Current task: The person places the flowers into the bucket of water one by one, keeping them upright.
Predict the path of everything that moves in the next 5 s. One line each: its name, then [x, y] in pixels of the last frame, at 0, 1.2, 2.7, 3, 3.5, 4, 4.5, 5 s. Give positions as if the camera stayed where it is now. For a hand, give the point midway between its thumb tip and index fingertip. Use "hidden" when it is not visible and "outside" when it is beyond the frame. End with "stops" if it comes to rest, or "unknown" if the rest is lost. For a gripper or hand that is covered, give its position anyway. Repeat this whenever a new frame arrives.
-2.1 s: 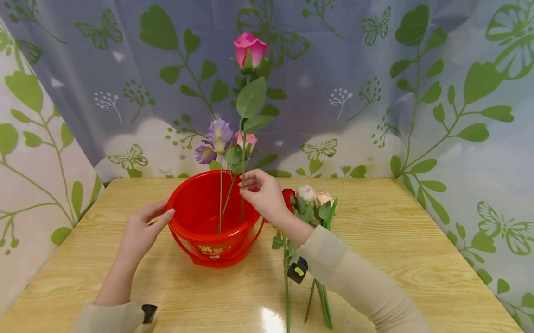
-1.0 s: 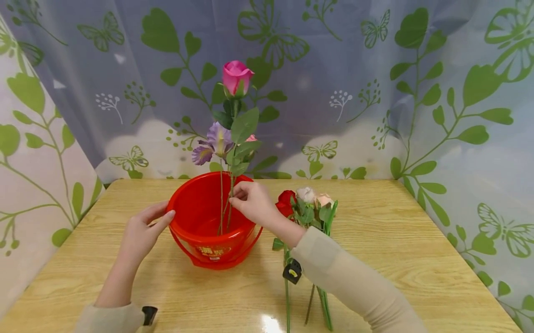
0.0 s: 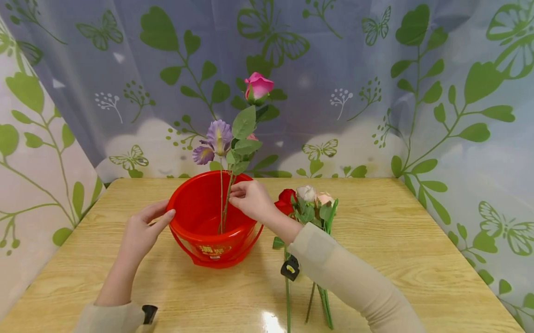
deep pink rose: [239, 148] [251, 158] stops
white tulip: [328, 231] [328, 231] [328, 231] [328, 231] [328, 231] [327, 249] [329, 251] [332, 250]
right hand: [231, 193] [265, 203] [325, 243] [327, 249] [324, 253] [323, 254] [325, 252] [327, 246]

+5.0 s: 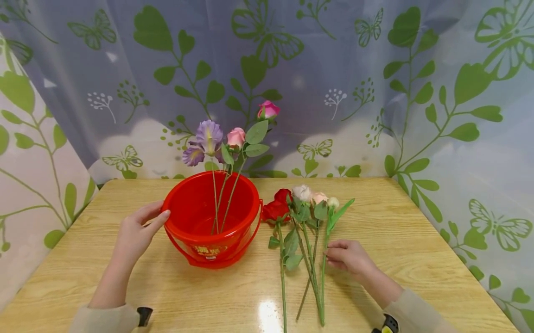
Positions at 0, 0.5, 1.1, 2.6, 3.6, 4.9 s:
white tulip: [325, 246] [327, 237] [321, 206] [277, 126] [245, 162] [214, 184]
right hand: [323, 245] [324, 234] [316, 216] [264, 155] [244, 192] [241, 198]

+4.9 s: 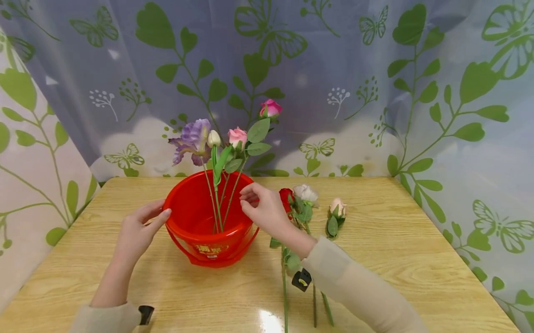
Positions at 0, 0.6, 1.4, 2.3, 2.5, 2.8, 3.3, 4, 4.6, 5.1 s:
red rose with bare stem: [305, 243] [305, 243] [305, 243] [305, 243] [305, 243] [305, 243] [305, 244] [305, 242] [311, 232] [320, 211]
right hand: [243, 197] [273, 206] [316, 220] [316, 248] [313, 252] [310, 254] [307, 253] [309, 254] [315, 248] [317, 233]

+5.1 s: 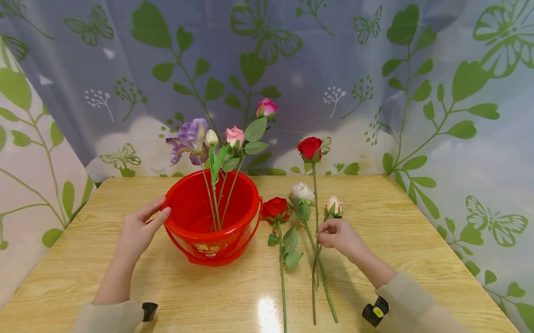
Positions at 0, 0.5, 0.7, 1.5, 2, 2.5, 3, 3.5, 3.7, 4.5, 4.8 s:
red rose with bare stem: [317, 209] [316, 188] [316, 179] [315, 141] [292, 136] [276, 142] [258, 155] [248, 183] stops
right hand: [315, 230] [315, 210] [311, 204] [292, 178] [273, 170] [259, 180] [250, 189] [248, 194] [253, 199] [284, 217] [296, 224]

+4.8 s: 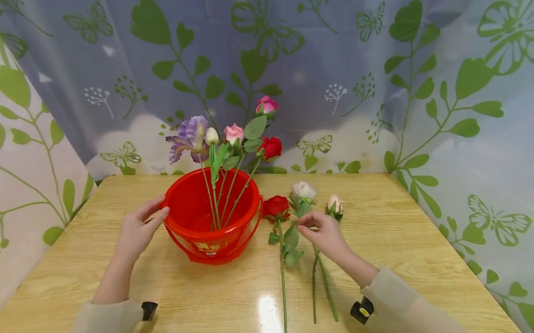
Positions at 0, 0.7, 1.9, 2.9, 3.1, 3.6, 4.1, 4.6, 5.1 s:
white rose: [304, 209] [304, 209] [304, 209] [308, 229] [309, 228] [315, 220] [315, 207] [304, 174] [300, 112]
right hand: [297, 222] [316, 231] [307, 230] [309, 228] [310, 228] [314, 222] [313, 214] [301, 186] [288, 137]

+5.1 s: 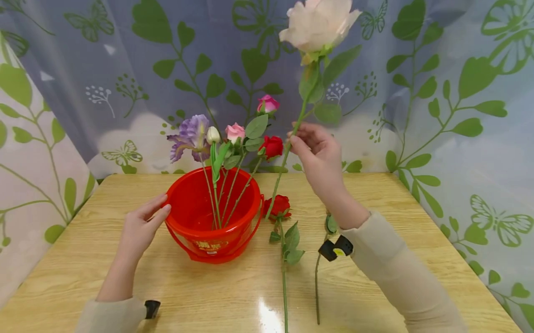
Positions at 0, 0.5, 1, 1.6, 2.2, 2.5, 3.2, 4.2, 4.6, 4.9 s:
white rose: [302, 111] [276, 120] [254, 158] [248, 162] [248, 167] stops
right hand: [290, 136] [268, 137] [251, 173] [247, 181] [247, 180] [254, 188] [276, 221] [286, 260] [287, 263] [285, 268]

